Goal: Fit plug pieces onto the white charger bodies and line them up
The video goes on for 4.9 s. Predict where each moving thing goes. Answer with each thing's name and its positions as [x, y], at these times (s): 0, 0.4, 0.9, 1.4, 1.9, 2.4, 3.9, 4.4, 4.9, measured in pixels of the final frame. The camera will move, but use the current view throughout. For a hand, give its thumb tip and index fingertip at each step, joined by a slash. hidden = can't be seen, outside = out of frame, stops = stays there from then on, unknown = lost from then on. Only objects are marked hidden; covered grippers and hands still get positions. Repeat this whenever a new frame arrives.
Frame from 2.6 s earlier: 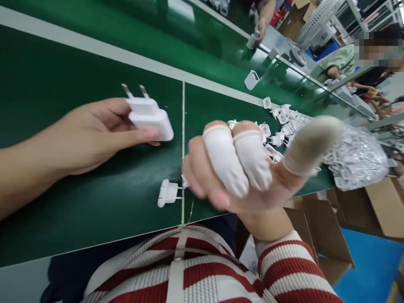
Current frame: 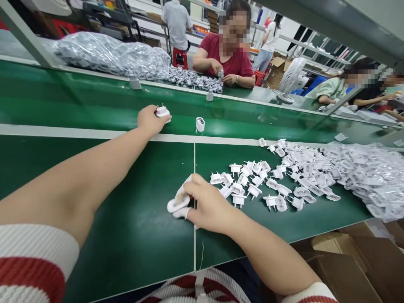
white two-pin charger: [163, 114] outside stops
white charger body: [200, 125] [188, 121] [169, 173] [155, 201] [150, 200] [147, 203] [112, 212] [103, 212] [119, 217]
white two-pin plug piece: [178, 204] [192, 177] [193, 169] [169, 192] [158, 196] [162, 195] [147, 180] [144, 183] [152, 224]
left hand: [173, 118]/[163, 117] [200, 125]/[186, 113] [189, 169]/[183, 158] [181, 200]/[179, 191] [181, 200]/[176, 194] [181, 199]/[174, 194] [156, 182]/[181, 182] [159, 189]/[178, 183] [165, 212]/[172, 194]
right hand: [181, 212]/[177, 204] [181, 187]/[192, 167] [189, 172]/[190, 161] [182, 187]/[174, 185] [172, 191]/[166, 187] [181, 187]/[171, 189] [165, 205]/[172, 172] [163, 201]/[174, 168] [176, 195]/[173, 179]

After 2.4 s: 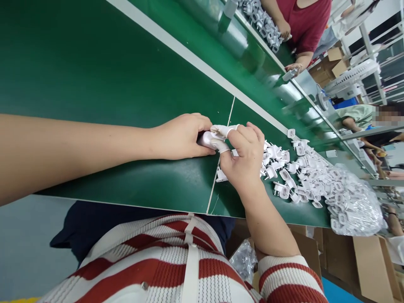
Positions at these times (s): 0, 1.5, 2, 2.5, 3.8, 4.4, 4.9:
white charger body: [204, 140] [254, 131] [267, 125] [257, 142] [224, 103] [207, 41] [214, 20]
white two-pin plug piece: [211, 139] [236, 112] [243, 115] [241, 167] [215, 84] [208, 30] outside
white two-pin plug piece: [221, 175] [221, 175] [221, 175] [221, 175] [221, 175] [217, 159] [238, 137]
left hand: [213, 152]/[208, 144] [219, 121]/[235, 135] [222, 131]/[236, 135] [213, 158]/[263, 144] [209, 98]/[218, 101] [207, 48]/[203, 36] [229, 94]/[226, 93]
right hand: [225, 141]/[215, 137] [221, 151]/[238, 119] [224, 146]/[245, 115] [224, 146]/[231, 128] [235, 183]/[226, 165] [228, 167]/[220, 156] [240, 141]/[247, 131]

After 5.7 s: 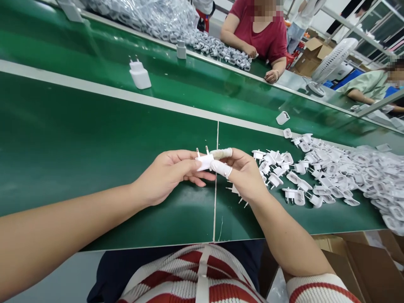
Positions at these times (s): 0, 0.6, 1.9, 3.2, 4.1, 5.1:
white charger body: [283, 118] [283, 118] [283, 118] [283, 118] [212, 112] [203, 166]
white two-pin plug piece: [205, 162] [209, 166] [198, 167] [214, 167] [227, 147] [204, 162]
left hand: [208, 163]/[211, 163] [200, 164]/[215, 178] [202, 150]/[198, 167] [205, 153]/[210, 162] [216, 113]/[213, 109] [210, 172]/[208, 167]
right hand: [208, 164]/[212, 156] [216, 152]/[210, 162] [201, 178]/[205, 159] [207, 171]/[212, 160] [232, 146]/[232, 142] [214, 162]/[205, 160]

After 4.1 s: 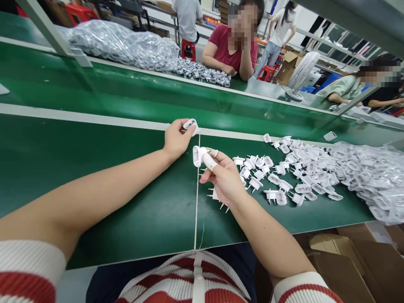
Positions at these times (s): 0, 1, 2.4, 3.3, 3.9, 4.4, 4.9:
white charger body: [190, 126] [176, 176] [175, 169] [164, 173] [162, 172] [155, 186] [177, 156]
white two-pin plug piece: [198, 157] [171, 173] [174, 167] [160, 181] [159, 184] [146, 194] [172, 147]
left hand: [194, 127]/[192, 123] [187, 181]/[186, 177] [183, 174]/[187, 166] [169, 183]/[180, 162] [169, 175]/[175, 163] [159, 160]/[177, 166] [187, 158]/[187, 148]
right hand: [200, 155]/[202, 152] [189, 171]/[180, 170] [183, 173]/[186, 143] [182, 177]/[179, 159] [182, 180]/[174, 164] [176, 184]/[170, 170] [182, 165]/[199, 149]

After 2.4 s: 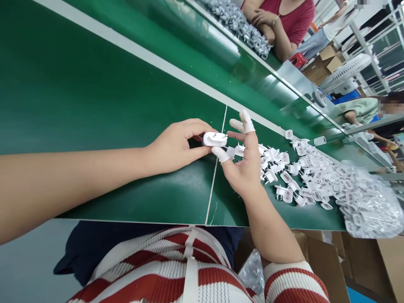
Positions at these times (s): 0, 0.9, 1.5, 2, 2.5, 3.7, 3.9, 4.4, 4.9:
white charger body: [212, 141] [233, 143] [225, 142] [208, 156] [222, 125] hidden hidden hidden hidden
white two-pin plug piece: [217, 138] [231, 155] [222, 157] [201, 165] [224, 112] hidden hidden hidden hidden
left hand: [213, 148]/[218, 140] [213, 156]/[239, 135] [217, 147]/[225, 134] [218, 124]/[215, 137] [224, 132]/[222, 118] unknown
right hand: [217, 147]/[235, 113] [228, 153]/[232, 131] [225, 157]/[227, 136] [214, 158]/[214, 140] [222, 138]/[234, 125] [209, 158]/[207, 137] [207, 159]/[205, 139] [209, 161]/[205, 140] [209, 166]/[201, 149]

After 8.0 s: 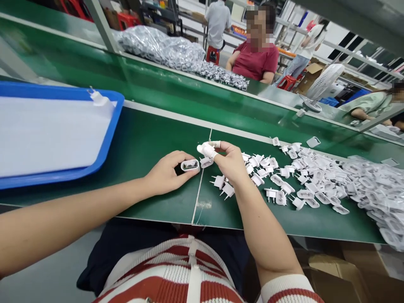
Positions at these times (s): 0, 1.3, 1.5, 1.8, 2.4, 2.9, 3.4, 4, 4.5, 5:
white charger body: [190, 166] [184, 165] [185, 165] [187, 165] [98, 93] [102, 103] stops
white two-pin plug piece: [205, 149] [194, 166] [194, 164] [196, 164] [86, 78] [97, 92] [92, 88] stops
white two-pin charger: outside outside outside outside outside outside outside outside [85, 98] [87, 93]
left hand: [197, 169]/[195, 164] [193, 169]/[195, 167] [193, 169]/[195, 167] [193, 169]/[194, 168] [109, 103]/[99, 94] [86, 71]/[96, 99] [20, 70]/outside outside [66, 101]/[76, 88] [101, 105]/[94, 84]
right hand: [201, 147]/[203, 145] [197, 161]/[196, 163] [199, 161]/[199, 164] [199, 161]/[199, 164] [213, 153]/[215, 141] [216, 169]/[206, 161] [218, 167]/[209, 165] [216, 165]/[212, 166] [217, 164]/[211, 164] [216, 167]/[209, 163]

